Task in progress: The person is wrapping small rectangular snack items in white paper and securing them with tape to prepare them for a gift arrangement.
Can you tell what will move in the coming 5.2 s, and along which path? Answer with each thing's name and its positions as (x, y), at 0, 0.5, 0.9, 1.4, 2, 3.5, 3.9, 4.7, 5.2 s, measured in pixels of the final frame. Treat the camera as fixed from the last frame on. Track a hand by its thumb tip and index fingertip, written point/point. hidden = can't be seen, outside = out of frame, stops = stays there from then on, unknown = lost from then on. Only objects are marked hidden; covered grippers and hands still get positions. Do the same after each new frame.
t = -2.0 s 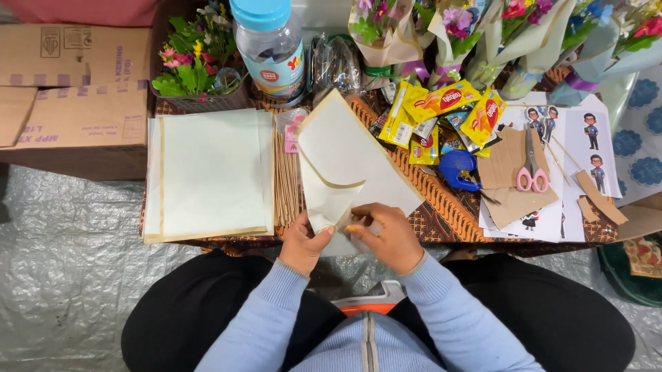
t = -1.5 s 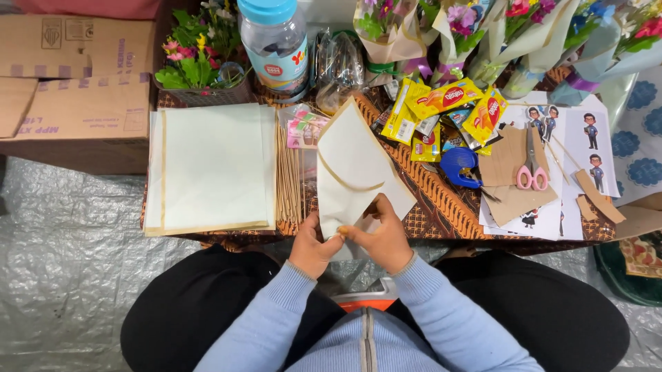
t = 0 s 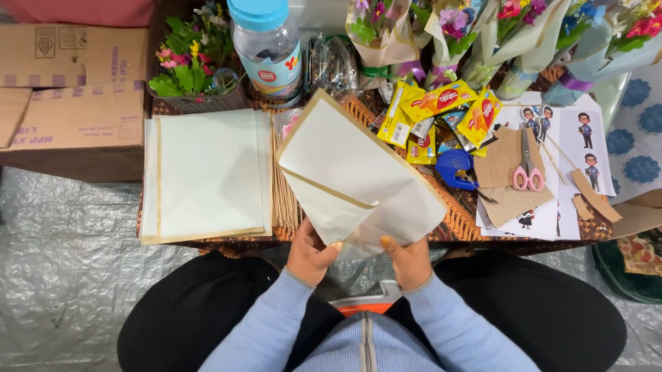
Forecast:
white gold-edged wrapping sheet: (354, 178) (376, 197) (373, 231) (387, 223) (371, 246) (366, 268) (363, 253) (343, 185) (345, 185)
small brown cardboard block: (352, 235) (364, 251) (374, 265) hidden hidden (362, 288) (368, 272) (353, 218) hidden
left hand: (345, 249)/(330, 217) (353, 265)/(341, 233) (354, 284)/(352, 249) (342, 275)/(344, 241) (347, 260)/(347, 248) (346, 287)/(349, 265) (348, 280)/(348, 255) (345, 250)/(326, 228) (342, 244)/(329, 229)
right hand: (380, 240)/(392, 216) (472, 202)/(467, 191) (421, 230)/(432, 184) (413, 228)/(418, 195) (392, 240)/(367, 247) (390, 234)/(401, 236) (377, 207)/(389, 213) (339, 257)/(366, 228) (356, 234)/(364, 226)

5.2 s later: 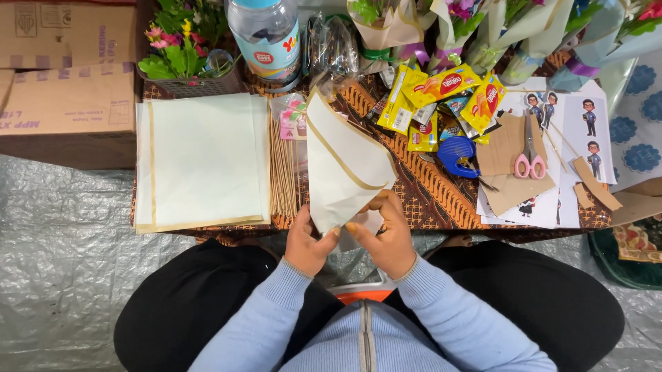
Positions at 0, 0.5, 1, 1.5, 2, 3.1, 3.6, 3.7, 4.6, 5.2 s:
white gold-edged wrapping sheet: (343, 170) (387, 209) (376, 202) (370, 193) (354, 177) (329, 162) (324, 169) stops
small brown cardboard block: hidden hidden hidden hidden (353, 224) (338, 194) stops
left hand: (341, 231)/(327, 215) (343, 274)/(345, 239) (347, 251)/(345, 228) (350, 243)/(344, 227) (339, 228)/(330, 219) (318, 214)/(295, 204) (277, 211)/(257, 199) (307, 221)/(312, 206) (347, 272)/(341, 243) (346, 267)/(322, 227)
right hand: (355, 221)/(363, 212) (463, 182)/(434, 142) (422, 198)/(410, 187) (379, 240)/(382, 221) (369, 241)/(375, 193) (340, 210)/(344, 181) (342, 209)/(345, 180) (343, 209)/(346, 178) (347, 214)/(348, 182) (348, 212)/(349, 180)

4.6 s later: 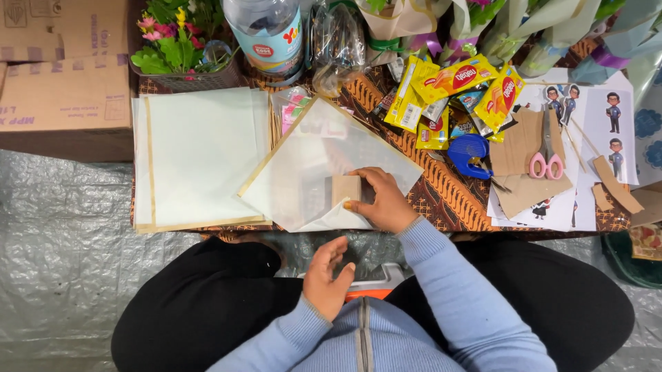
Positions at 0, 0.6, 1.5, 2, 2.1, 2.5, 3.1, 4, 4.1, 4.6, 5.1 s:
left hand: (350, 270)/(344, 240) (348, 264)/(325, 223) (324, 223)/(326, 212) (318, 222)/(321, 211) (318, 220)/(323, 216) (335, 237)/(329, 223) (330, 218)/(326, 214) (332, 214)/(316, 221) (331, 213)/(319, 222) (335, 217)/(330, 231) (336, 221)/(336, 227)

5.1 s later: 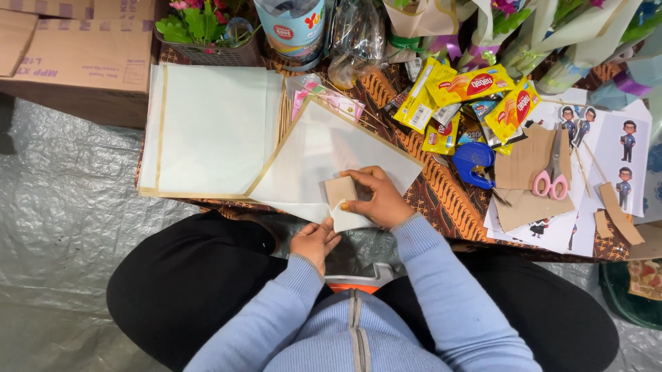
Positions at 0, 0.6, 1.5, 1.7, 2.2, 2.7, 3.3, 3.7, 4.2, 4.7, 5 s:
white gold-edged wrapping sheet: (326, 161) (327, 164) (328, 163) (331, 163) (336, 164) (341, 162) (340, 160) (342, 156) (345, 155) (345, 168) (349, 169)
left hand: (331, 218)/(329, 224) (332, 220)/(330, 221) (326, 212)/(320, 212) (324, 211)/(321, 211) (327, 209)/(327, 209) (333, 212)/(336, 207) (282, 147)/(271, 148) (274, 139)/(271, 143) (304, 185)/(305, 130) (283, 187)/(293, 171) (311, 227)/(307, 221)

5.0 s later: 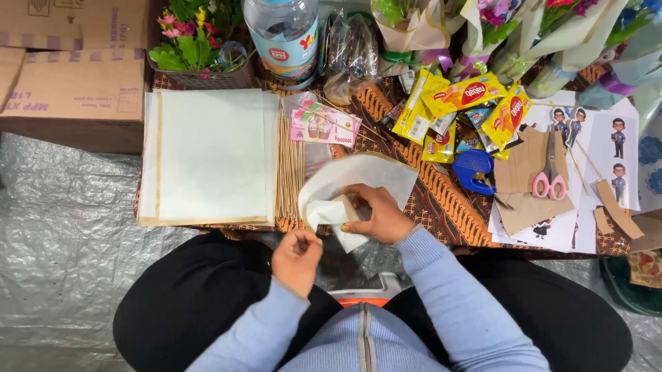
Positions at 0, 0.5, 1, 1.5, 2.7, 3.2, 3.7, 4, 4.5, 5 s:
white gold-edged wrapping sheet: (352, 186) (348, 176) (344, 175) (346, 175) (345, 177) (345, 177) (345, 177) (345, 177) (345, 174) (357, 174)
left hand: (318, 246)/(313, 241) (307, 227)/(313, 203) (283, 230)/(269, 223) (323, 216)/(321, 221) (335, 212)/(333, 215) (331, 216)/(329, 220) (306, 200)/(287, 199) (272, 195)/(268, 196) (353, 237)/(335, 233) (358, 245)/(341, 221)
right hand: (344, 230)/(344, 194) (344, 228)/(343, 192) (344, 228)/(344, 193) (345, 232)/(344, 193) (341, 231)/(346, 192) (343, 223)/(345, 193) (342, 223)/(345, 193) (343, 224)/(345, 194) (343, 222)/(345, 192) (351, 242)/(357, 201)

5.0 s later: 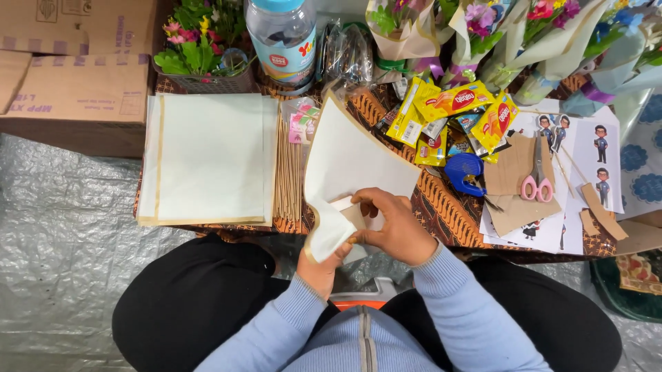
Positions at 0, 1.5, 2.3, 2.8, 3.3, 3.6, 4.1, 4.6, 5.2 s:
white gold-edged wrapping sheet: (352, 176) (355, 174) (390, 228) (338, 119) (357, 125) (370, 134) (385, 138) (353, 128) (335, 132)
small brown cardboard block: (351, 214) (342, 216) (365, 250) (343, 178) (355, 171) (364, 175) (372, 185) (353, 175) (350, 179)
left hand: (354, 246)/(337, 223) (337, 245)/(329, 219) (350, 268)/(341, 243) (337, 201)/(328, 176) (346, 188)/(340, 169) (354, 188)/(352, 174) (364, 203)/(359, 184) (350, 193)/(340, 177) (349, 199)/(336, 178)
right hand: (346, 240)/(352, 201) (354, 257)/(343, 240) (440, 142)/(435, 140) (383, 244)/(375, 205) (385, 226)/(392, 198) (386, 219)/(392, 197) (398, 217)/(395, 206) (403, 222)/(423, 216) (381, 226)/(381, 201)

